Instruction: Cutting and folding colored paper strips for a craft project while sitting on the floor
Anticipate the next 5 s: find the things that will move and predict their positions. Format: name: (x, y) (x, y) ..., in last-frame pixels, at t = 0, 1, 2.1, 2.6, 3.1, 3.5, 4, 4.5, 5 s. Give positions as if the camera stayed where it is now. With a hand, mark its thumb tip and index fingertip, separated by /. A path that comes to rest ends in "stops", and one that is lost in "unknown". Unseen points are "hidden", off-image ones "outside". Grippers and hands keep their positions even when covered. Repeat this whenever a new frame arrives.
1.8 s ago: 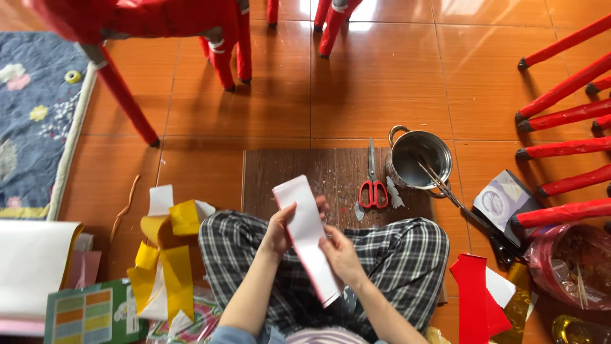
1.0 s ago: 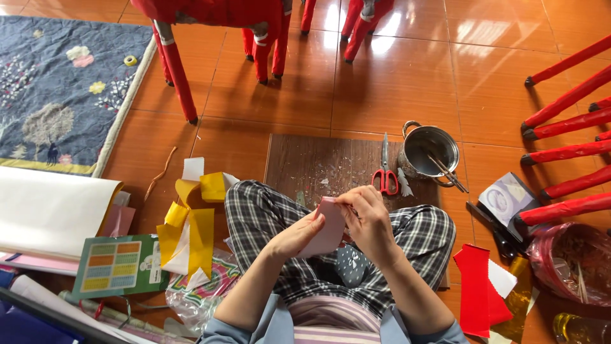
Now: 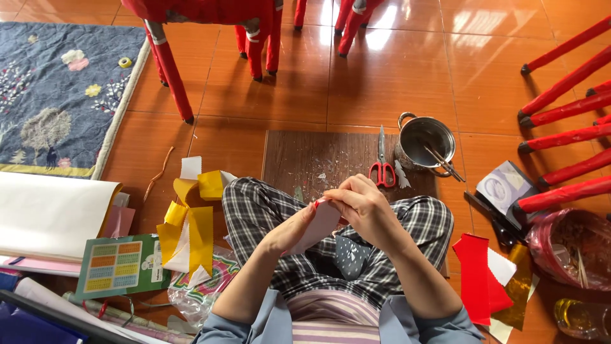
red paper strips with white backing: (317, 226) (337, 206) (288, 122) (293, 115) (293, 113) (292, 109) (290, 131) (294, 139) (299, 150)
red-handled scissors: (382, 162) (382, 162) (369, 161) (321, 186) (318, 179) (315, 178) (316, 186) (316, 186) (318, 191)
left hand: (320, 199)/(338, 199) (325, 233)/(335, 224) (287, 127)/(308, 129) (295, 120)/(314, 130) (296, 120)/(314, 127) (299, 114)/(313, 121) (284, 122)/(307, 128) (283, 120)/(308, 126) (288, 123)/(311, 131)
right hand: (328, 198)/(325, 195) (359, 182)/(360, 177) (354, 175)/(367, 160) (314, 194)/(315, 190) (312, 185)/(311, 188) (310, 184)/(310, 186) (310, 192)/(310, 194) (311, 194)/(312, 197) (313, 199)/(317, 203)

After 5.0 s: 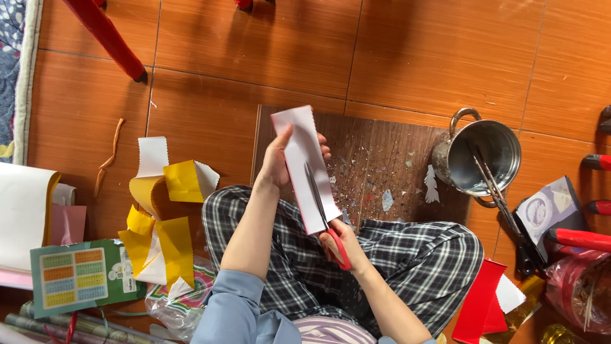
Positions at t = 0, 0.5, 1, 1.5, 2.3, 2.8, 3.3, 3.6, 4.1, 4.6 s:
red paper strips with white backing: (305, 169) (312, 177) (316, 183) (317, 187) (320, 195) (330, 253) outside (381, 326) (373, 305) (338, 268)
red-handled scissors: (325, 220) (324, 212) (325, 206) (325, 202) (328, 201) (400, 302) outside outside (400, 326) outside
left hand: (290, 125)/(324, 137) (298, 127)/(321, 114) (309, 137)/(327, 121) (312, 141)/(332, 126) (322, 149)/(340, 134) (331, 235)/(350, 185) outside/(391, 318) outside/(396, 317) (363, 288)/(381, 285) (332, 240)/(351, 242)
right hand: (318, 235)/(321, 236) (316, 224)/(316, 221) (316, 214)/(315, 210) (312, 210)/(312, 203) (313, 207)/(313, 203) (361, 291)/(370, 278) (365, 336)/(393, 325) (380, 317)/(413, 312) (383, 295)/(401, 298) (325, 307)/(323, 309)

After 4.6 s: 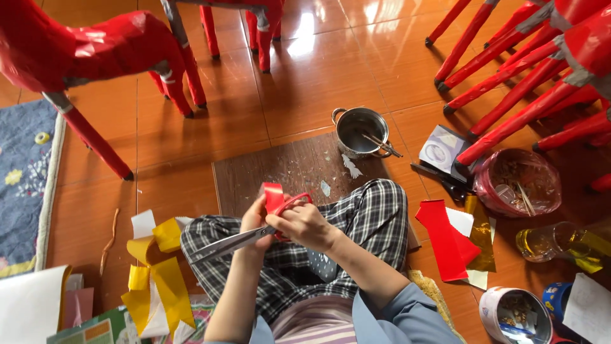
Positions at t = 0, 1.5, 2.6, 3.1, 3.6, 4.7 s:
red paper strips with white backing: (274, 201) (233, 187) (246, 205) (252, 211) (265, 214) (251, 187)
red-handled scissors: (260, 230) (285, 238) (280, 235) (282, 239) (286, 234) (281, 214)
left hand: (268, 191)/(284, 191) (218, 168)/(227, 158) (220, 169)/(235, 165) (224, 176)/(235, 185) (245, 183)/(257, 193) (250, 193)/(259, 194)
right hand: (272, 225)/(265, 217) (279, 250)/(282, 251) (274, 247)/(274, 244) (274, 250)/(278, 250) (275, 240)/(276, 243) (283, 226)/(272, 227)

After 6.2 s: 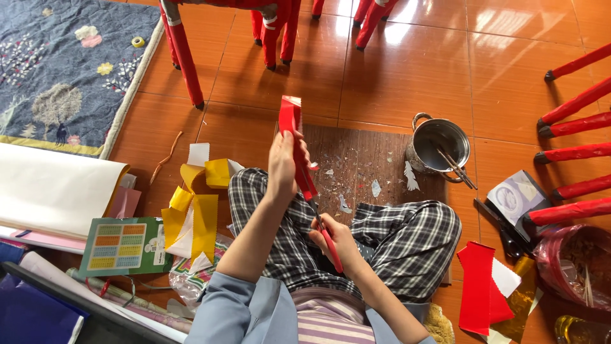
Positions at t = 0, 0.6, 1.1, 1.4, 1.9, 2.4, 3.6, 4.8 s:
red paper strips with white backing: (296, 148) (308, 165) (311, 167) (310, 173) (317, 173) (326, 182) (291, 181) (166, 118)
red-handled scissors: (319, 222) (321, 216) (324, 218) (324, 220) (327, 217) (328, 210) (388, 243) (365, 169)
left hand: (287, 131)/(302, 137) (297, 140)/(311, 144) (301, 140)/(313, 145) (298, 140)/(311, 144) (306, 146)/(303, 147) (322, 166)/(319, 166) (303, 187)/(302, 183) (169, 141)/(169, 125)
right hand: (308, 231)/(312, 231) (310, 225)/(315, 227) (312, 223)/(319, 227) (312, 226)/(320, 227) (319, 225)/(323, 229) (318, 221)/(322, 217) (374, 229)/(372, 222) (353, 175)/(357, 171)

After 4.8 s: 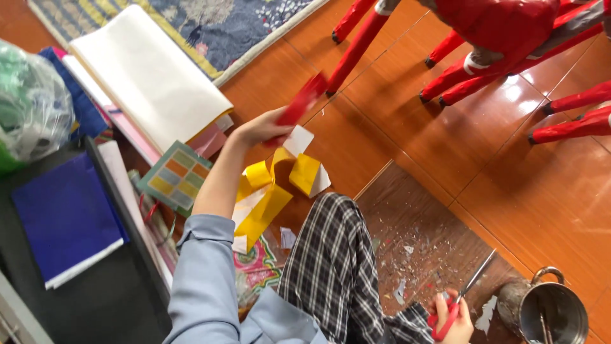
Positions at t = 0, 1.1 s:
red paper strips with white backing: (300, 107) (258, 188)
red-handled scissors: (457, 299) (480, 300)
left hand: (290, 134)/(298, 115) (366, 260)/(377, 247)
right hand: (439, 295)/(445, 290) (458, 298)/(482, 310)

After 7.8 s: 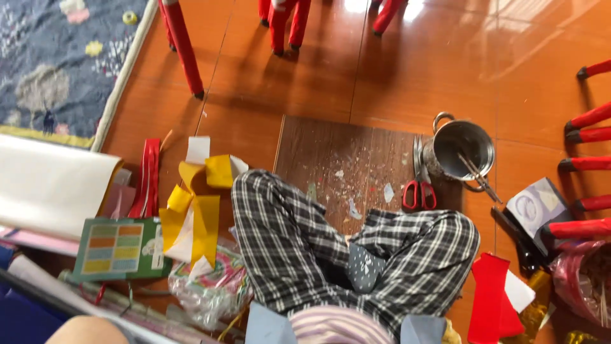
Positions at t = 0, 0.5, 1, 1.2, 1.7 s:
long yellow paper strip with white backing: (200, 199) (200, 199) (200, 199) (200, 198) (236, 225)

